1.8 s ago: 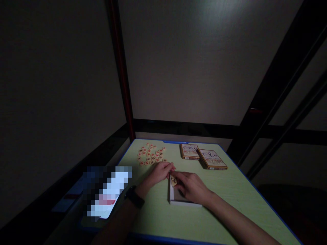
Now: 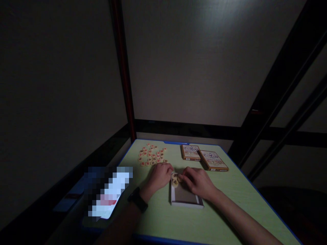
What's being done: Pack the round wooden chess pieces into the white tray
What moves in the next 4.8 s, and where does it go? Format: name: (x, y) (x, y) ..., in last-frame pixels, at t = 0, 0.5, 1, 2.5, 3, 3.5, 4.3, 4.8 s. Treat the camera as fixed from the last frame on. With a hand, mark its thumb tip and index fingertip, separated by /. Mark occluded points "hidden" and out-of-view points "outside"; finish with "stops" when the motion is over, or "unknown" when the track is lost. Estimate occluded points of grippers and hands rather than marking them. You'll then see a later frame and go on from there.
stacked pair of round wooden chess pieces: hidden hidden hidden hidden hidden (186, 182) (186, 171) (184, 170)
left hand: (169, 169)/(173, 172) (170, 171)/(175, 175) (172, 171)/(177, 177) (175, 176)/(180, 171) (171, 170)/(176, 173) (170, 169)/(175, 171) (184, 173)/(184, 169) (182, 171)/(181, 164)
right hand: (182, 175)/(184, 178) (186, 165)/(186, 171) (180, 160)/(180, 164) (142, 154)/(140, 153) (148, 148)/(145, 147) (187, 184)/(181, 184) (190, 172)/(187, 166) (188, 176)/(185, 170)

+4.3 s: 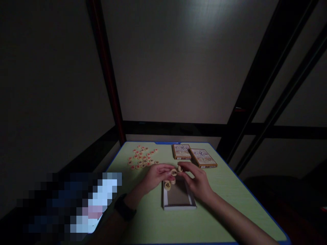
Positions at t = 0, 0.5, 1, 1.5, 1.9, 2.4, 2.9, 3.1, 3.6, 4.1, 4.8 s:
stacked pair of round wooden chess pieces: (176, 171) (175, 170) (173, 172) (175, 173) (177, 176) (173, 185) stops
left hand: (174, 174)/(175, 169) (172, 172)/(172, 164) (173, 172)/(172, 169) (173, 173)/(174, 170) (166, 165)/(168, 165) (170, 193)/(173, 180) (171, 191)/(172, 180) (171, 191)/(172, 181) stops
right hand: (181, 172)/(177, 166) (179, 176)/(176, 170) (177, 177)/(175, 175) (177, 177)/(173, 172) (178, 180)/(175, 175) (176, 190)/(172, 186) (174, 189)/(171, 183) (172, 192)/(171, 184) (172, 191)/(172, 185) (178, 189)/(173, 186) (178, 191)/(173, 186)

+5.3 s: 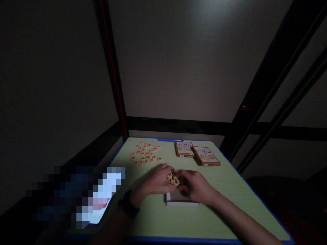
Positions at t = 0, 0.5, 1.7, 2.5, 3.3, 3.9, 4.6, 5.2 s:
stacked pair of round wooden chess pieces: hidden hidden hidden hidden hidden (171, 159) (170, 166) (172, 167)
left hand: (173, 186)/(174, 178) (163, 164)/(167, 165) (155, 157)/(155, 157) (159, 160)/(160, 159) (152, 151)/(156, 152) (169, 156)/(170, 158) (170, 158)/(168, 167) (172, 165)/(169, 168)
right hand: (183, 188)/(176, 180) (183, 173)/(180, 173) (150, 147)/(148, 147) (146, 147)/(144, 150) (153, 145)/(149, 139) (172, 161)/(169, 153) (172, 169)/(170, 163) (171, 171)/(171, 164)

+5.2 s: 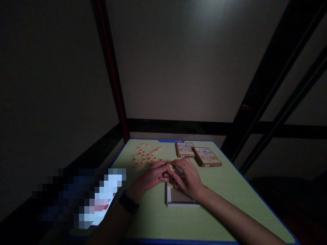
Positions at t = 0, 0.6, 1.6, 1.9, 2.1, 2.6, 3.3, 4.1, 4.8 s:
stacked pair of round wooden chess pieces: (172, 168) (174, 192) (173, 190) (171, 190) (171, 190) (171, 190) (172, 193) stops
right hand: (171, 173)/(171, 166) (175, 193)/(168, 188) (171, 199)/(172, 191) (170, 200)/(167, 190) (171, 197)/(169, 191) (173, 196)/(167, 183) (176, 163)/(173, 162) unknown

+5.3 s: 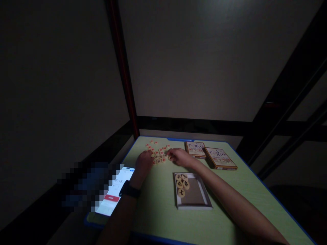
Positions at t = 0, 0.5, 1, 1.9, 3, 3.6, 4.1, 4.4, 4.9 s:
stacked pair of round wooden chess pieces: hidden hidden hidden hidden (180, 168) (184, 168) (188, 195) (187, 193) (186, 192)
left hand: (151, 157)/(152, 155) (151, 156)/(152, 155) (146, 156)/(150, 152) (155, 155)/(160, 152) (179, 169)/(179, 163) (180, 165)/(180, 162) (179, 166)/(177, 173) stops
right hand: (173, 159)/(166, 156) (177, 160)/(167, 156) (171, 157)/(167, 156) (168, 157)/(164, 155) (181, 172)/(178, 166) (185, 173)/(181, 166) (190, 198)/(182, 193) (192, 197)/(185, 192) (189, 198)/(179, 186)

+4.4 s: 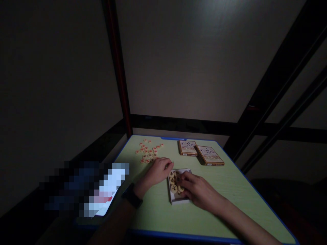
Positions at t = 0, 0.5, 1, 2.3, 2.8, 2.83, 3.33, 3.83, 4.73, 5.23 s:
left hand: (173, 164)/(172, 170) (173, 164)/(173, 171) (173, 165)/(174, 171) (167, 158)/(167, 165) (141, 156)/(142, 157) (141, 157)/(142, 157) (142, 156)/(145, 155) (147, 156)/(145, 156) (146, 155)/(147, 156) (142, 152)/(144, 154)
right hand: (185, 192)/(178, 188) (182, 193)/(173, 182) (180, 193)/(178, 189) (179, 199)/(175, 178) (185, 192)/(179, 181) (185, 192)/(179, 181) (184, 185)/(183, 178) (183, 185)/(182, 180) (181, 174)/(180, 172) (158, 157)/(152, 156)

